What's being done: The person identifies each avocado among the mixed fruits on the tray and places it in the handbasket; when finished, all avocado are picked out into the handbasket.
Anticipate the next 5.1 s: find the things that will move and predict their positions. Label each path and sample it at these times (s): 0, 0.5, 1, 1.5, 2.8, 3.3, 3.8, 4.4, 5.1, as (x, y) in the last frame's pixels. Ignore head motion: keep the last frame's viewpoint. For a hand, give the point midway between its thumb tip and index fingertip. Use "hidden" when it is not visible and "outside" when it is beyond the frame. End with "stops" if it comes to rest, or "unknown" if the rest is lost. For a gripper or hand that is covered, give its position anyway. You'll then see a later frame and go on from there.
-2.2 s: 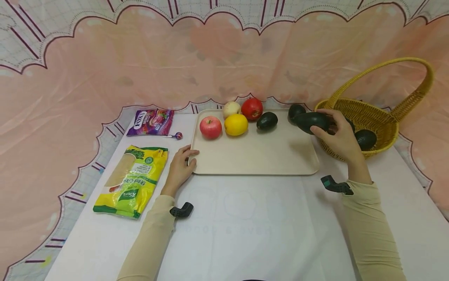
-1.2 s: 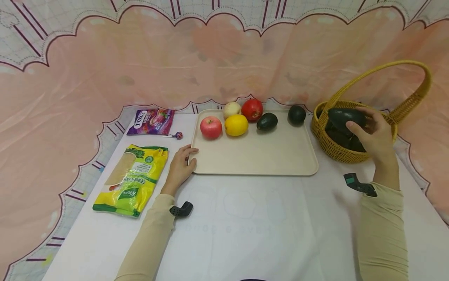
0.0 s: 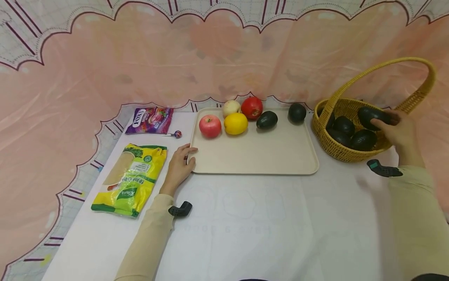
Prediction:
dark green avocado: (375, 119) (366, 120) (361, 123) stops
right hand: (372, 115) (366, 117) (361, 119) (361, 117) (316, 132) (292, 130) (274, 123) (263, 119) (267, 123)

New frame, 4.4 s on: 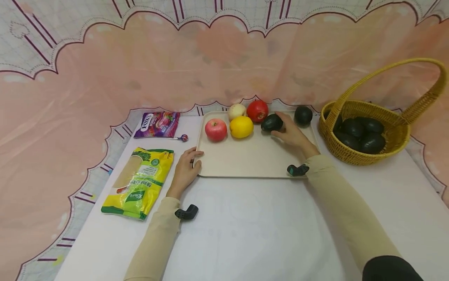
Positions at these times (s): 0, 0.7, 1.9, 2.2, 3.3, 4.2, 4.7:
dark green avocado: (272, 123) (276, 127) (306, 131) (315, 133) (368, 136) (397, 124) (390, 126)
right hand: (269, 123) (273, 126) (300, 130) (310, 130) (365, 130) (391, 121) (384, 126)

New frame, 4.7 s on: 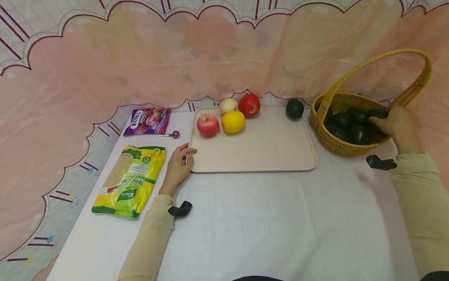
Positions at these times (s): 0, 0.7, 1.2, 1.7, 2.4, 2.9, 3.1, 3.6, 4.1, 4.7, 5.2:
dark green avocado: (377, 116) (367, 123) (364, 124) (368, 127) stops
right hand: (372, 117) (363, 124) (361, 122) (361, 119) (341, 118) (313, 124) (305, 123) (294, 116) (289, 109) (287, 107) (284, 105)

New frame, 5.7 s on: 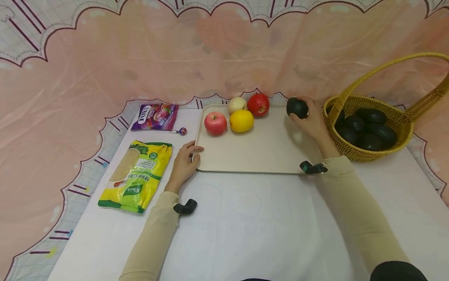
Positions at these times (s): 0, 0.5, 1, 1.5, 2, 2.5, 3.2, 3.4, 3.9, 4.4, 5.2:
dark green avocado: (297, 108) (302, 112) (311, 119) (329, 127) (346, 129) (363, 127) (363, 109) (360, 106) stops
right hand: (290, 106) (294, 111) (304, 120) (323, 128) (340, 129) (359, 123) (360, 105) (358, 102) stops

